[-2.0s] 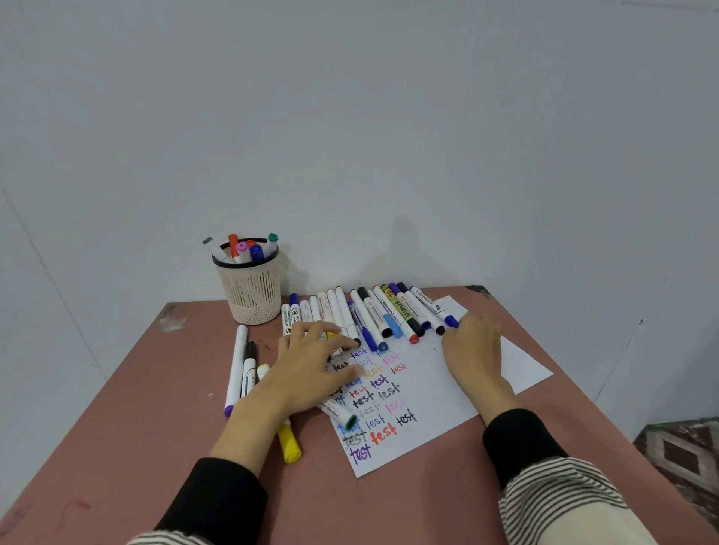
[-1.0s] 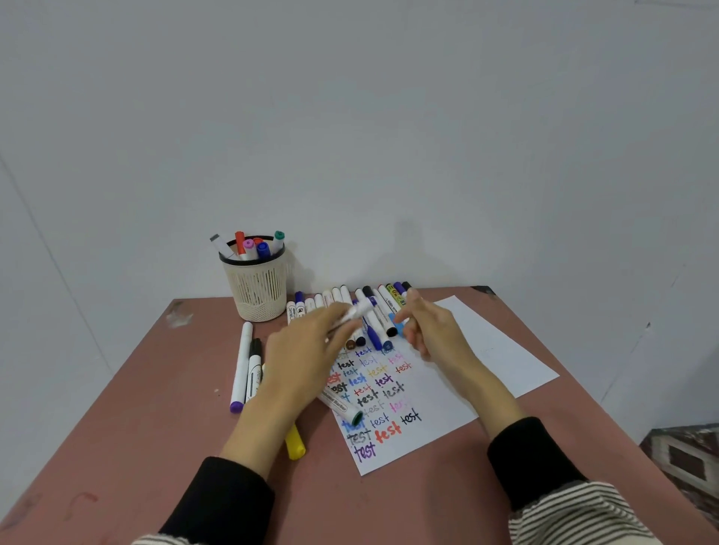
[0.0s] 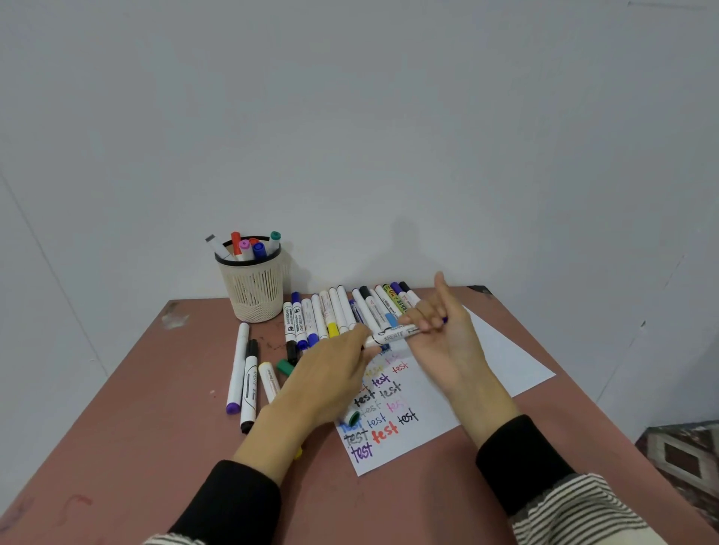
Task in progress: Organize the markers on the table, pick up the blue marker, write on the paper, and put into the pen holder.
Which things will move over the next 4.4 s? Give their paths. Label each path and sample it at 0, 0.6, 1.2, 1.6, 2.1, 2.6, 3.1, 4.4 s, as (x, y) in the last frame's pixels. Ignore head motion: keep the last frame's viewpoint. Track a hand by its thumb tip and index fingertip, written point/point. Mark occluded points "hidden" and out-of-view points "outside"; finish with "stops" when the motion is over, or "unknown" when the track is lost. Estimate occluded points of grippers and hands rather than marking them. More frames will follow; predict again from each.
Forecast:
white marker with blue end: (399, 333) (410, 325) (443, 325) (433, 331) (431, 334) (432, 334) (437, 330) (452, 327)
left hand: (377, 342)/(369, 345) (392, 345)/(377, 334) (358, 353)/(341, 349) (360, 354)/(347, 349) (361, 354)/(347, 348) (361, 355)/(347, 349) (361, 354)/(347, 348) (353, 337)/(347, 329)
right hand: (433, 275)/(441, 310) (417, 277)/(390, 286) (401, 319)/(414, 332) (395, 337)/(415, 355) (396, 341)/(410, 363) (399, 339)/(420, 356) (406, 335)/(422, 355) (412, 318)/(416, 340)

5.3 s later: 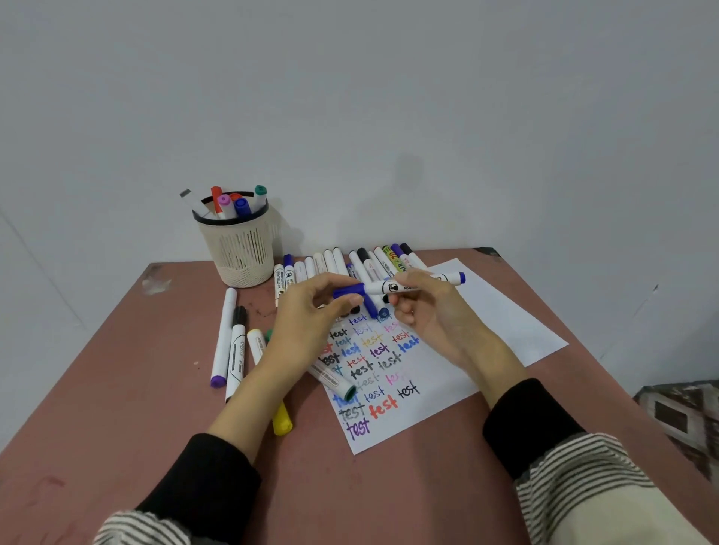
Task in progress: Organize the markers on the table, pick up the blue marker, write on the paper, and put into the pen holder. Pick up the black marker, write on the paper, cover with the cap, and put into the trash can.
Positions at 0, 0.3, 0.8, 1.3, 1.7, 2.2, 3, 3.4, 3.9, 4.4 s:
white marker with blue end: (410, 283) (403, 275) (376, 266) (188, 186) (218, 199) (225, 211) stops
blue marker cap: (349, 291) (347, 288) (338, 271) (155, 181) (212, 188) (225, 208) stops
white marker with black end: (416, 261) (416, 261) (416, 261) (416, 261) (416, 261) (416, 261) (426, 255) (362, 279) (395, 302) (410, 311)
left hand: (356, 294)/(358, 281) (355, 290)/(357, 280) (353, 265)/(351, 263) (168, 181)/(172, 173) (215, 191)/(206, 183) (280, 277)/(289, 267) (299, 288)/(305, 277) (314, 289)/(329, 291) (395, 312)/(371, 317) (426, 316)/(406, 331)
right hand: (390, 277)/(394, 284) (384, 276)/(388, 281) (395, 253)/(385, 265) (373, 300)/(372, 276) (369, 299)/(370, 276) (373, 298)/(370, 276) (434, 269)/(442, 275) (378, 273)/(377, 248) (430, 238)/(444, 277) (434, 211)/(462, 264)

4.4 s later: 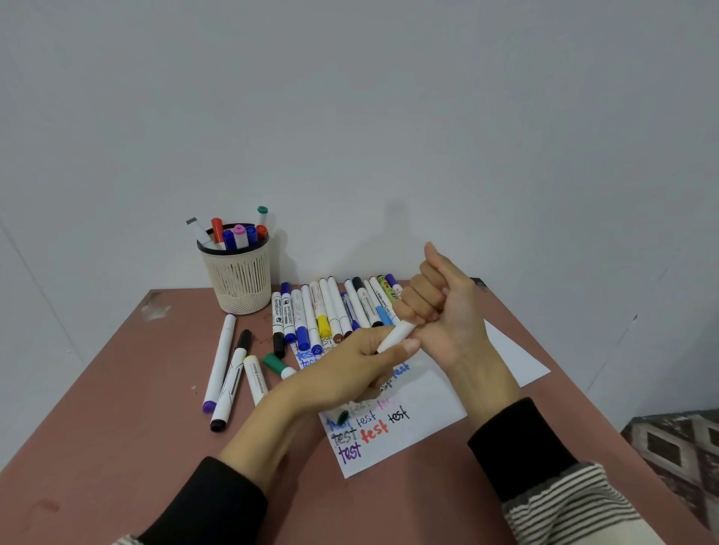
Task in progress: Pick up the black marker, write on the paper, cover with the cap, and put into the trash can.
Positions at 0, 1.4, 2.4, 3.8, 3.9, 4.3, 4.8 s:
white marker with black end: (398, 335) (439, 302) (424, 323) (438, 320) (435, 319) (432, 318) (463, 313)
left hand: (416, 342)/(397, 355) (332, 314)/(332, 300) (349, 325)/(338, 327) (348, 329)/(339, 330) (349, 329)/(339, 330) (351, 331)/(342, 331) (353, 316)/(361, 288)
right hand: (422, 245)/(448, 293) (452, 265)/(394, 295) (391, 343)/(410, 359) (398, 327)/(419, 352) (399, 328)/(417, 351) (397, 321)/(406, 345) (429, 285)/(416, 301)

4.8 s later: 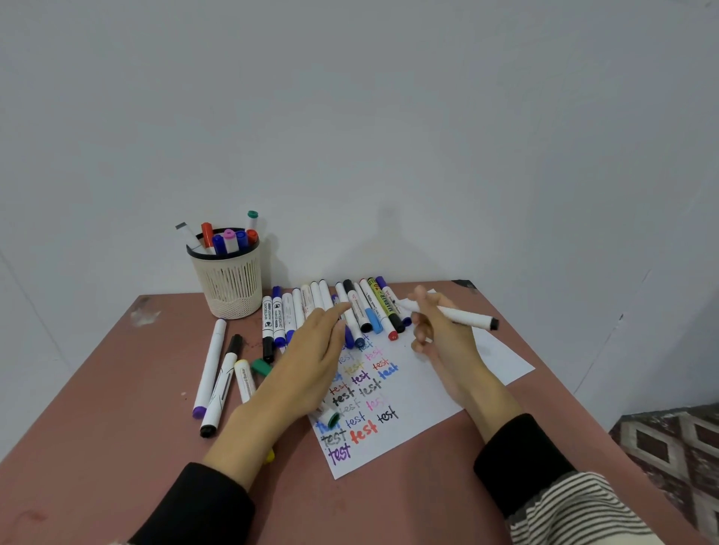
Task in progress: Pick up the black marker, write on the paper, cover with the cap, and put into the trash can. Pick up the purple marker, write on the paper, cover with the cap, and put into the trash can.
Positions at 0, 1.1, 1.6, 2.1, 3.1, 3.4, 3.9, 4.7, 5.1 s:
white marker with black end: (452, 315) (405, 318) (403, 319) (412, 301) outside outside hidden hidden hidden
black marker cap: hidden (347, 324) (350, 325) (370, 308) outside outside hidden hidden hidden
white marker with purple end: (392, 300) (392, 300) (392, 300) (392, 300) (392, 300) (392, 300) (392, 300) (390, 293) (402, 284)
white marker with green cap: (325, 412) (325, 412) (325, 412) (325, 412) (325, 412) (325, 412) (325, 412) (250, 363) (254, 371)
left hand: (343, 319)/(351, 291) (351, 328)/(357, 318) (345, 312)/(348, 334) (358, 305)/(365, 317) (610, 416)/(578, 394) (607, 415)/(579, 402) (517, 359)/(520, 355) (332, 331)/(328, 318) (330, 317)/(326, 300)
right hand: (419, 288)/(406, 303) (387, 309)/(393, 320) (384, 318)/(386, 320) (411, 291)/(399, 300) outside outside (648, 363)/(645, 357) (405, 309)/(412, 312) (426, 284)/(427, 285)

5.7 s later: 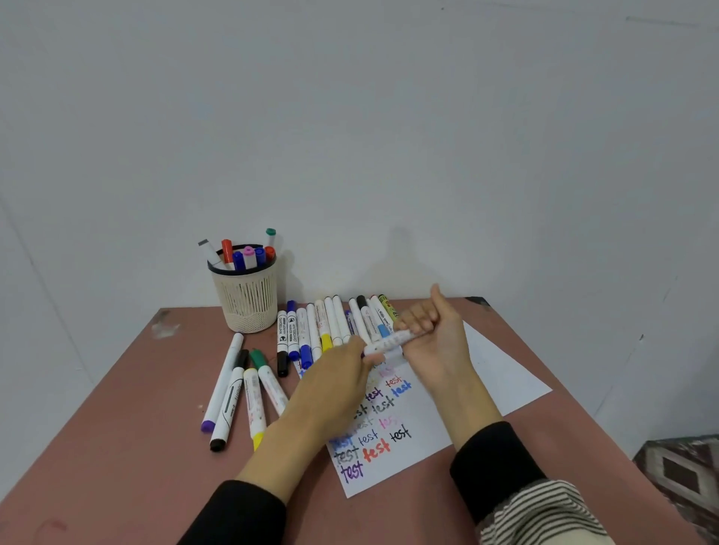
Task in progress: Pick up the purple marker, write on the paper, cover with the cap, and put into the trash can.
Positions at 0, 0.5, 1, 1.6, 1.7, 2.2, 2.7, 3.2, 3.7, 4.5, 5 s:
white marker with purple end: (390, 342) (399, 322) (436, 328) (433, 337) (429, 348) (421, 348) (426, 347) (432, 346) (433, 346) (460, 336) (438, 331)
purple marker cap: hidden hidden (345, 355) (322, 337) (326, 338) (329, 343) (329, 344) (330, 344) (331, 345) (334, 346) (350, 339)
left hand: (380, 348)/(365, 365) (392, 347)/(367, 372) (361, 343)/(361, 357) (333, 325)/(340, 331) (336, 327)/(341, 335) (340, 332)/(345, 341) (342, 332)/(344, 343) (340, 332)/(345, 343) (342, 331)/(349, 343) (347, 332)/(353, 337) (353, 336)/(357, 331)
right hand: (430, 284)/(434, 316) (420, 269)/(384, 278) (438, 296)/(407, 330) (383, 335)/(405, 359) (377, 347)/(396, 368) (390, 359)/(399, 374) (398, 350)/(405, 371) (403, 348)/(407, 364) (405, 348)/(408, 367) (429, 310)/(433, 344) (417, 325)/(411, 329)

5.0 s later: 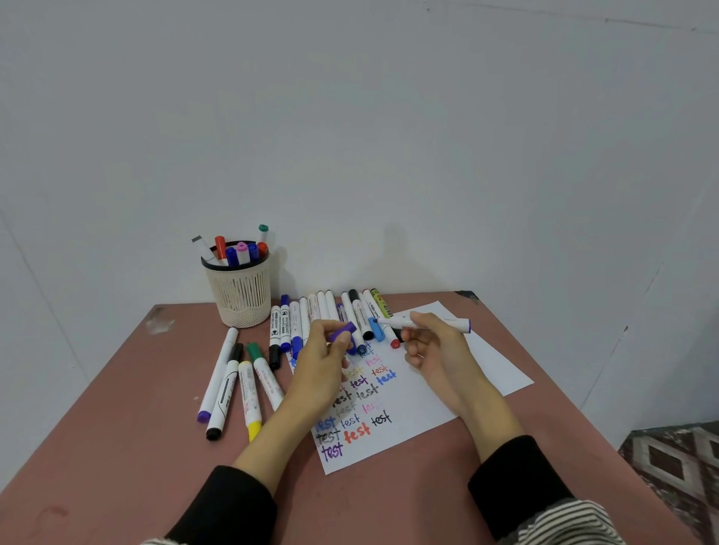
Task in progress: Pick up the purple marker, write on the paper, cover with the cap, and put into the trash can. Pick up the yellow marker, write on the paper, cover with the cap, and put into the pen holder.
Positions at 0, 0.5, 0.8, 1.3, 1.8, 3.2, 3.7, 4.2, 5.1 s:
white marker with purple end: (427, 324) (420, 324) (408, 326) (404, 327) (406, 318) outside hidden hidden hidden
purple marker cap: (342, 331) (349, 330) (359, 335) (356, 336) (367, 330) hidden hidden hidden hidden
yellow-green marker with black cap: (383, 306) (383, 306) (383, 306) (383, 306) (383, 306) (383, 306) (383, 306) (383, 306) (383, 289)
left hand: (344, 328)/(348, 324) (352, 329)/(357, 321) (362, 333)/(365, 325) (356, 333)/(364, 335) (359, 326)/(366, 337) (600, 413)/(585, 422) (548, 377)/(546, 379) (348, 345)/(353, 332) (322, 342)/(307, 318)
right hand: (406, 317)/(400, 321) (402, 316)/(404, 324) (393, 317)/(391, 328) (391, 322)/(388, 330) (394, 310)/(390, 325) outside (649, 454)/(640, 456) (455, 334)/(447, 321) (383, 296)/(383, 311)

